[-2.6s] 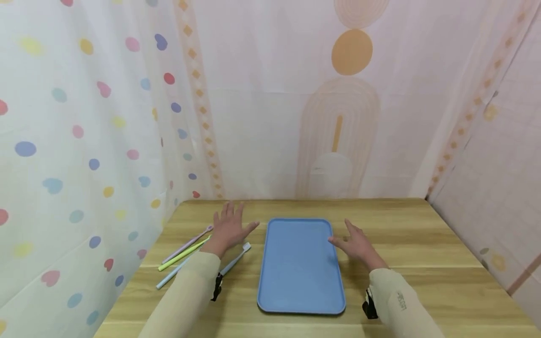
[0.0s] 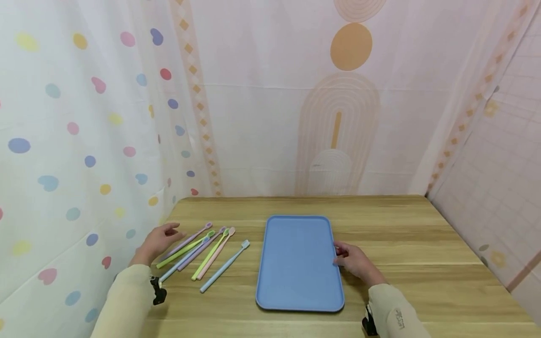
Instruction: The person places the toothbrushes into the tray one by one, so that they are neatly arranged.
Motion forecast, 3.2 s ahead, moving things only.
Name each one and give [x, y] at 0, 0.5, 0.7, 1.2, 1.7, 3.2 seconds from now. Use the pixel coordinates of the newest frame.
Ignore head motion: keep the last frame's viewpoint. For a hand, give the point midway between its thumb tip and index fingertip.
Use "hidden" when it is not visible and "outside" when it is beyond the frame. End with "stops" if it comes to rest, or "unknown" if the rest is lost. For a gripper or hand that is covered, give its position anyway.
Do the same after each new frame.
purple toothbrush: [187, 241] [187, 241] [187, 241] [187, 241] [187, 240] [184, 230]
left hand: [171, 228] [168, 235] [169, 236] [171, 240] [173, 242] [172, 232]

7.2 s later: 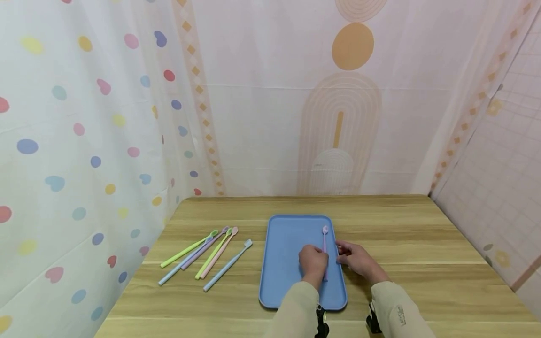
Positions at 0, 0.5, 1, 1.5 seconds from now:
left hand: [311, 254] [310, 253] [302, 243] [295, 226]

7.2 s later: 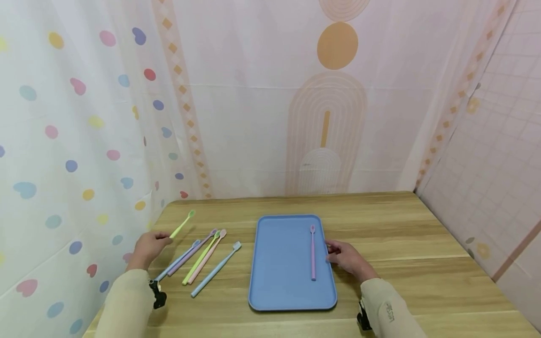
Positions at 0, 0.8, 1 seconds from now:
lime green toothbrush: [172, 236] [195, 222] [201, 219]
left hand: [161, 237] [185, 222] [191, 220]

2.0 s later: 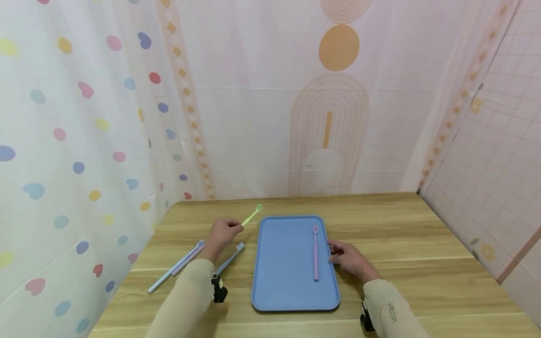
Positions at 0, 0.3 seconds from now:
lime green toothbrush: [242, 225] [257, 230]
left hand: [231, 226] [246, 229]

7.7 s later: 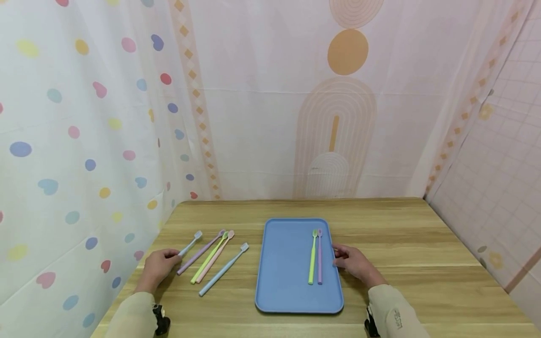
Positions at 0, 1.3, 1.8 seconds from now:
light blue toothbrush: [178, 256] [216, 233] [236, 232]
left hand: [170, 254] [210, 228] [228, 229]

